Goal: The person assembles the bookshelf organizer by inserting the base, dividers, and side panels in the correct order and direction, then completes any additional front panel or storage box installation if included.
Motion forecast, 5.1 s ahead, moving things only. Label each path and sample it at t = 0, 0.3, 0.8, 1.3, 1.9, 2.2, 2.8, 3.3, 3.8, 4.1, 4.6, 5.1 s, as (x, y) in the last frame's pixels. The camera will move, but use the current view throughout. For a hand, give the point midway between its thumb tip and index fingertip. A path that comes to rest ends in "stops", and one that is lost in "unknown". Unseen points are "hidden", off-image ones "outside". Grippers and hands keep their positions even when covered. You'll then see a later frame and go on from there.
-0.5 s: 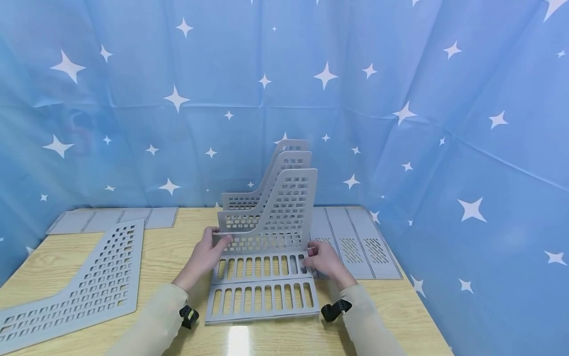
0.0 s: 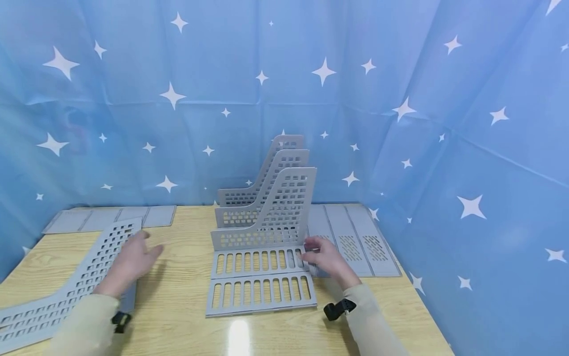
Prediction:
gray perforated divider: (92, 277) (95, 273) (99, 268) (115, 259) (172, 241) (179, 242) (184, 247) (201, 247) (201, 251) (221, 249) (266, 246) (272, 245)
right hand: (309, 249) (309, 250) (312, 251) (311, 254) (310, 256) (310, 257) (311, 260) (314, 261) (315, 261) (312, 263) stops

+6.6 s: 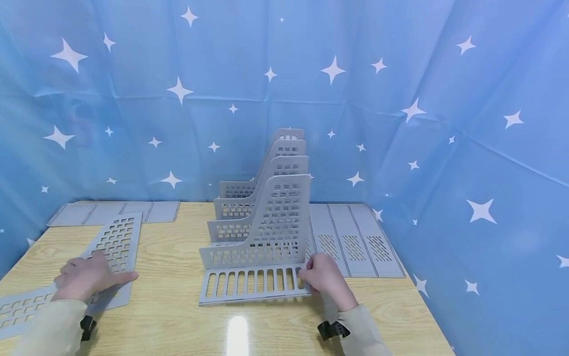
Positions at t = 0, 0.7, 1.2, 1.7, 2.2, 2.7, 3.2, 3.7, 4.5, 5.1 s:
gray perforated divider: hidden (115, 263) (161, 262) (165, 266) (170, 271) (192, 273) (189, 273) (219, 276) (250, 275) (273, 275)
right hand: (313, 276) (310, 277) (309, 278) (310, 278) (311, 280) (314, 283) (315, 288) stops

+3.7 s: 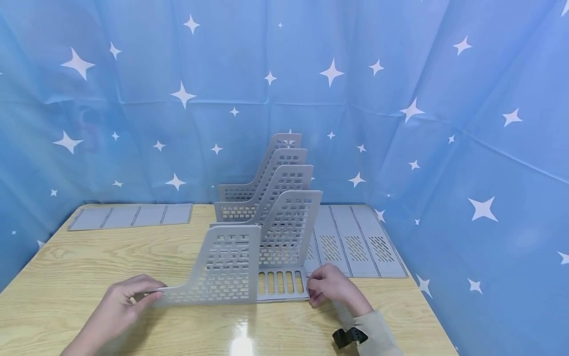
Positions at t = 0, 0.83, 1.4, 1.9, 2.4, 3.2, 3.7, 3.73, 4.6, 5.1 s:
gray slotted organizer base with dividers: (264, 253) (259, 247) (257, 248) (256, 248) (256, 248) (254, 244) (230, 235) (228, 235) (196, 229) (187, 230)
gray perforated divider: (268, 203) (268, 203) (268, 203) (268, 203) (268, 203) (267, 200) (255, 205) (253, 206) (243, 222) (232, 222)
gray perforated divider: (281, 235) (281, 235) (281, 235) (281, 235) (274, 229) (270, 223) (250, 238) (249, 238) (241, 255) (230, 255)
gray perforated divider: (220, 274) (251, 273) (273, 273) (277, 274) (276, 278) (275, 266) (253, 276) (250, 276) (232, 293) (221, 293)
left hand: (168, 294) (199, 296) (223, 294) (224, 286) (216, 264) (218, 255) (186, 238) (184, 237) (194, 186) (181, 201)
right hand: (314, 289) (314, 287) (315, 290) (314, 285) (315, 217) (321, 205) (333, 214) (333, 217) (331, 251) (345, 255)

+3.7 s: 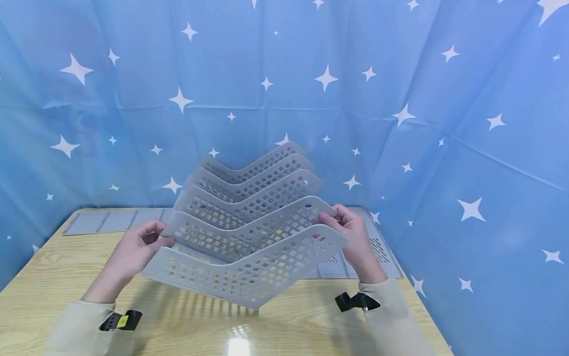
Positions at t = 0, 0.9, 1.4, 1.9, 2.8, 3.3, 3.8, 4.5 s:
gray slotted organizer base with dividers: (224, 237) (193, 231) (184, 233) (152, 235) (145, 236) (145, 236) (149, 235) (162, 235)
gray perforated divider: (249, 209) (240, 225) (229, 224) (205, 227) (199, 227) (199, 227) (202, 228) (215, 229)
gray perforated divider: (244, 239) (238, 257) (226, 257) (202, 259) (197, 259) (197, 258) (198, 261) (208, 262)
gray perforated divider: (246, 277) (228, 294) (218, 294) (189, 300) (184, 300) (184, 299) (188, 299) (199, 298)
gray panel with diagonal vents: (338, 254) (338, 254) (338, 254) (340, 244) (333, 250) (327, 269) (332, 277) (317, 260)
left hand: (181, 240) (191, 189) (178, 204) (144, 209) (135, 209) (138, 209) (141, 206) (170, 193)
right hand: (327, 218) (326, 252) (341, 257) (339, 267) (341, 276) (334, 279) (332, 275) (329, 264)

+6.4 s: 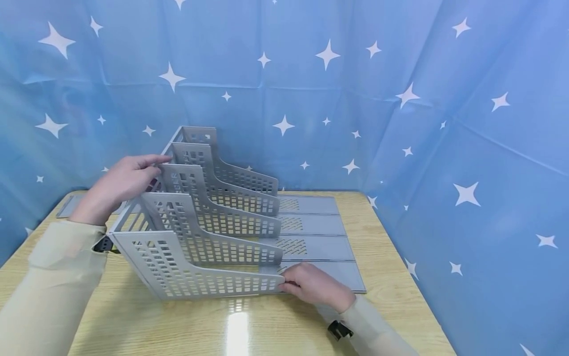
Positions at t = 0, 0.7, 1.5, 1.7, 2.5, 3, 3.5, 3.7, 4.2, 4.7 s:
gray slotted organizer base with dividers: (149, 210) (145, 207) (150, 206) (149, 208) (149, 208) (148, 209) (142, 220) stops
gray perforated divider: (180, 276) (175, 274) (180, 273) (180, 275) (180, 275) (180, 275) (175, 290) stops
left hand: (172, 161) (169, 160) (168, 160) (168, 162) (166, 163) (166, 163) (166, 172) stops

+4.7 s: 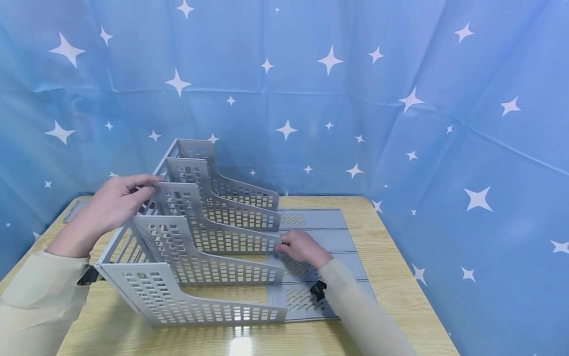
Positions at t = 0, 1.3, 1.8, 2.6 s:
gray slotted organizer base with dividers: (140, 232) (139, 243) stops
gray perforated divider: (194, 265) (188, 277) stops
gray perforated divider: (176, 304) (166, 321) (169, 323) (171, 321)
left hand: (164, 182) (167, 170) stops
right hand: (289, 249) (288, 236) (288, 217) (282, 215)

